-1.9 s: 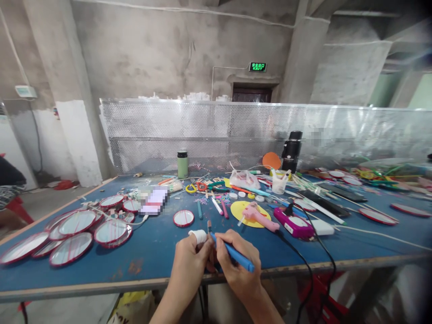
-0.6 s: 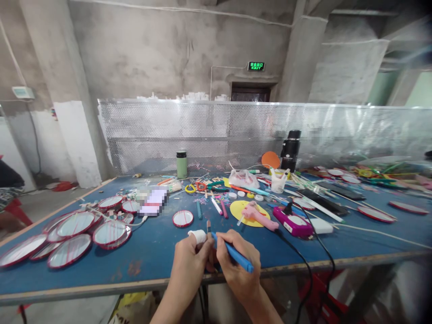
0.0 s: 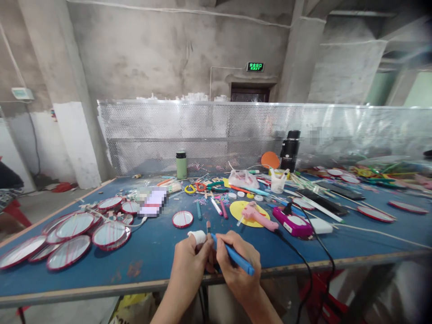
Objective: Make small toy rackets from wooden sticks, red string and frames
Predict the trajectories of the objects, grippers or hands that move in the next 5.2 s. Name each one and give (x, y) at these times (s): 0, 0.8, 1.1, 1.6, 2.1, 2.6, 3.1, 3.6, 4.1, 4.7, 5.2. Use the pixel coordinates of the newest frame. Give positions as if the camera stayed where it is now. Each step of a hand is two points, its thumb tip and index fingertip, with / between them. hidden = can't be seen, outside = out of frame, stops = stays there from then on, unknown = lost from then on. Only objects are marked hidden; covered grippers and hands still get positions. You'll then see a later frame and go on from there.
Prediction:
blue marker pen: (234, 256) (232, 255) (234, 254) (232, 254) (234, 254) (233, 254) (237, 257) (246, 249) (240, 244) (235, 250) (235, 254)
left hand: (215, 238)/(212, 255) (214, 239)/(211, 255) (215, 237)/(213, 254) (215, 237)/(213, 253) (214, 236)/(212, 253) (213, 238)/(211, 255) (214, 237)/(211, 256) (218, 241)/(216, 241) (217, 239)/(214, 242) (220, 244)/(216, 251) (217, 245)/(213, 257)
right hand: (220, 241)/(215, 243) (218, 241)/(212, 242) (220, 239)/(214, 240) (220, 239)/(214, 240) (221, 240)/(215, 243) (219, 241)/(214, 244) (222, 241)/(216, 242) (232, 238)/(226, 237) (227, 230)/(221, 232) (224, 239)/(219, 244) (222, 242)/(216, 248)

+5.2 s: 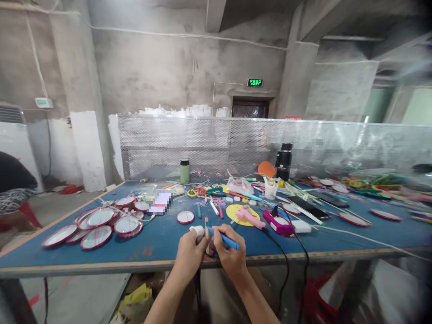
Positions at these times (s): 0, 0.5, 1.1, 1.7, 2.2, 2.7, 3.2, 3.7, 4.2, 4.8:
blue marker pen: (225, 238) (225, 240) (225, 239) (230, 238) (216, 226) (210, 215) stops
pink marker pen: (220, 211) (220, 211) (220, 211) (220, 211) (220, 211) (220, 211) (215, 206) (239, 226) (231, 231) (228, 240)
right hand: (216, 230)/(212, 235) (215, 231)/(211, 236) (215, 230)/(212, 235) (220, 229)/(216, 232) (218, 217)/(214, 220) (219, 205)/(220, 204) (217, 203)/(217, 206) (237, 222)/(230, 223) (224, 223)/(220, 226) (217, 232)/(214, 237)

